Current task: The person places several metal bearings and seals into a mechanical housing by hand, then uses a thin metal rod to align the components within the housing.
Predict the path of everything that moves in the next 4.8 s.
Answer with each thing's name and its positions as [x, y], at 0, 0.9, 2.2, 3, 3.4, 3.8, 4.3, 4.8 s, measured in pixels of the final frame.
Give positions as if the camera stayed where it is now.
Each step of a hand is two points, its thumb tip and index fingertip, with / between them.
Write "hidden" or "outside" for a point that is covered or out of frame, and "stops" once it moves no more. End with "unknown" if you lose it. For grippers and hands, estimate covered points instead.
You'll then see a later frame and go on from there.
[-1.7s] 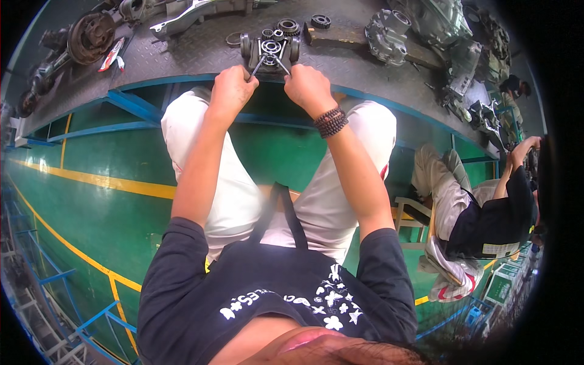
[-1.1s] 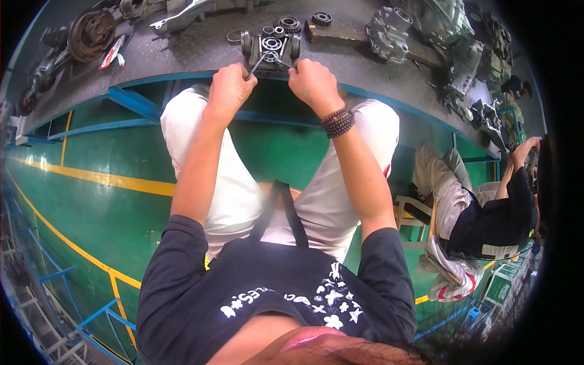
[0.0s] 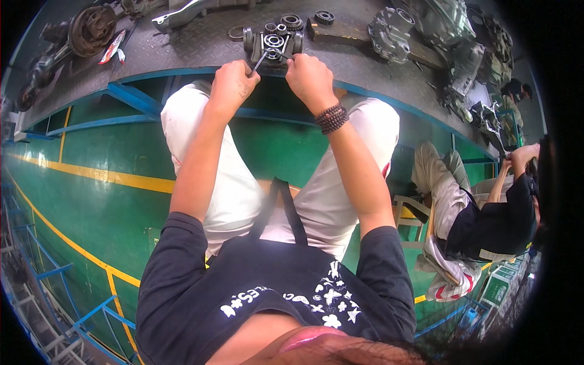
right hand: [291, 59]/[296, 66] [291, 68]/[296, 73] [291, 64]/[296, 69] [291, 67]/[297, 73] [288, 64]/[294, 69] [286, 71]/[294, 74] [289, 63]/[292, 67] [285, 73]/[294, 77]

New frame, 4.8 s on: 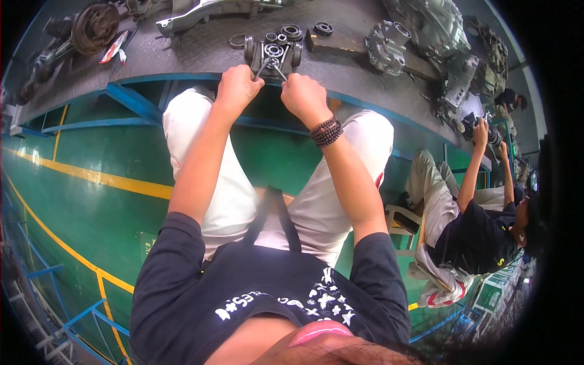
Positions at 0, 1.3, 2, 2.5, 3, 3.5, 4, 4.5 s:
dark thin metal rod: [260, 71] [260, 73] [261, 73] [254, 56] [256, 59] [269, 70] [261, 63] [262, 72]
shiny thin metal rod: [280, 73] [282, 68] [281, 72] [280, 69] [281, 64] [289, 60] [293, 66] [288, 69]
left hand: [260, 79]/[250, 81] [260, 84]/[248, 87] [260, 82]/[250, 83] [249, 60]/[253, 68] [257, 63]/[260, 68] [267, 74]/[275, 75] [270, 72]/[272, 73] [262, 82]/[259, 83]
right hand: [284, 82]/[292, 86] [285, 76]/[292, 80] [280, 79]/[286, 85] [279, 74]/[285, 81] [281, 71]/[287, 78] [287, 65]/[284, 72] [289, 74]/[278, 76] [286, 79]/[279, 81]

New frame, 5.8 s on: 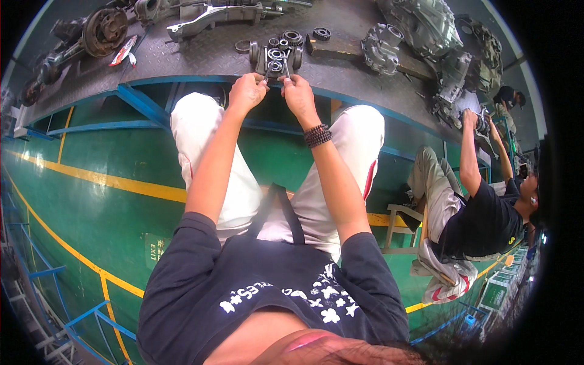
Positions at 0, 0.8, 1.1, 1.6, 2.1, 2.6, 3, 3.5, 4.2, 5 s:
dark thin metal rod: [266, 75] [268, 73] [268, 76] [270, 76] [270, 75] [261, 73] [264, 71] [268, 74] [265, 75] [247, 72]
left hand: [265, 79]/[263, 80] [265, 77]/[263, 75] [265, 81]/[262, 80] [265, 81]/[262, 80] [265, 79]/[267, 83] [258, 74]/[256, 73] [262, 72]/[261, 70] [261, 77]/[259, 76] [258, 78]/[255, 77] [249, 65]/[248, 63]

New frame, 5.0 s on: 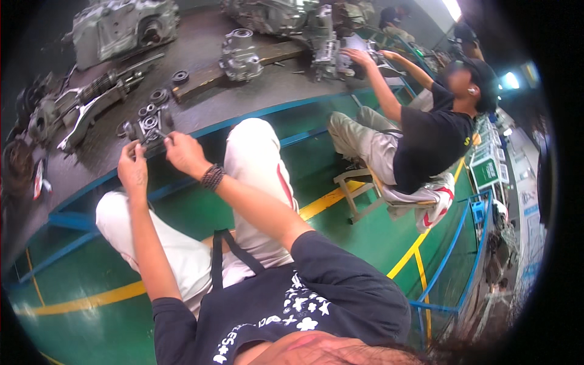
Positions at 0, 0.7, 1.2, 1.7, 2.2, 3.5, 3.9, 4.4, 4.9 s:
dark thin metal rod: [139, 149] [139, 120] [145, 116] [151, 121] [138, 119] hidden hidden hidden hidden
shiny thin metal rod: [162, 135] [164, 114] [169, 114] [159, 95] [179, 82] [162, 127] [185, 108] [297, 82] [289, 71]
left hand: [137, 142]/[136, 140] [142, 118]/[142, 115] [152, 111]/[147, 110] [158, 117]/[151, 117] [146, 110]/[143, 111] [173, 133]/[156, 117] [171, 131]/[170, 127] [160, 135]/[161, 131] [156, 135]/[155, 130]
right hand: [167, 136]/[171, 141] [169, 107]/[169, 108] [172, 101]/[173, 104] [153, 89]/[160, 84] [182, 67]/[180, 69] [161, 120]/[162, 132] [194, 83]/[191, 80] [287, 74]/[291, 70] [285, 65]/[280, 64]

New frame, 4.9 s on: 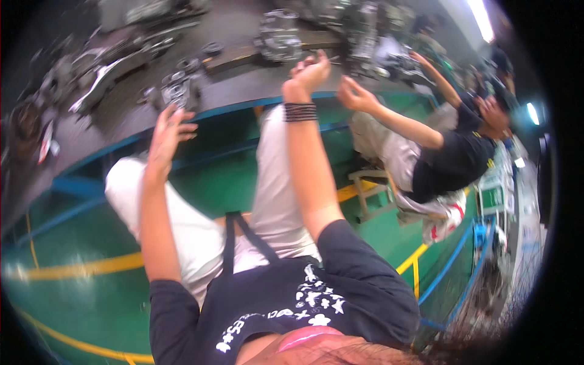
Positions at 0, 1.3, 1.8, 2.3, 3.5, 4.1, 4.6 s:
shiny thin metal rod: [327, 60] [240, 64] [180, 100] [179, 101] [351, 89] [356, 89] [180, 118]
left hand: [179, 107]/[177, 102] [182, 96]/[171, 83] [156, 96]/[152, 97] [157, 100]/[151, 100] [185, 101]/[179, 92] [183, 99]/[172, 88] [166, 98]/[175, 96]
right hand: [323, 53]/[318, 52] [225, 51]/[231, 74] [183, 102]/[187, 92] [181, 101]/[190, 96] [340, 85]/[347, 86] [344, 87]/[351, 90] [174, 126]/[175, 115]

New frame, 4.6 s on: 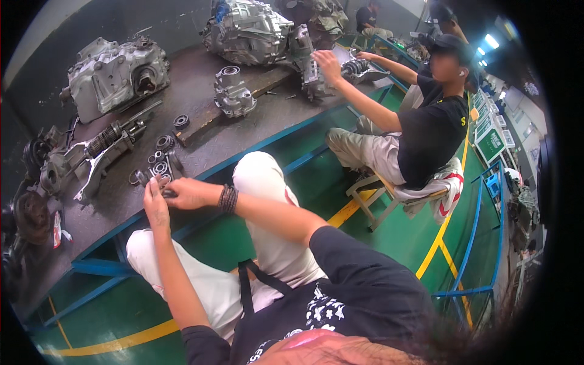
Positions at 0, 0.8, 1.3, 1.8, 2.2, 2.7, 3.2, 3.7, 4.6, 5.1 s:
shiny thin metal rod: [168, 193] [178, 189] [183, 192] [188, 195] [187, 192] [194, 194] [198, 194] [195, 196] [178, 188] [170, 189]
left hand: [152, 177]/[159, 174] [208, 207]/[162, 164] [210, 214]/[177, 165] [207, 210]/[182, 169] [203, 205]/[178, 168] [207, 204]/[181, 171] [206, 205]/[186, 179] [208, 206]/[187, 179] [194, 201]/[175, 178] [181, 193]/[159, 174]
right hand: [165, 200]/[163, 190] [173, 177]/[176, 187] [176, 179]/[186, 190] [179, 179]/[184, 191] [182, 177]/[178, 187] [187, 176]/[181, 187] [188, 180]/[183, 186] [189, 187]/[180, 188] [183, 188]/[175, 193] [180, 185]/[181, 206]

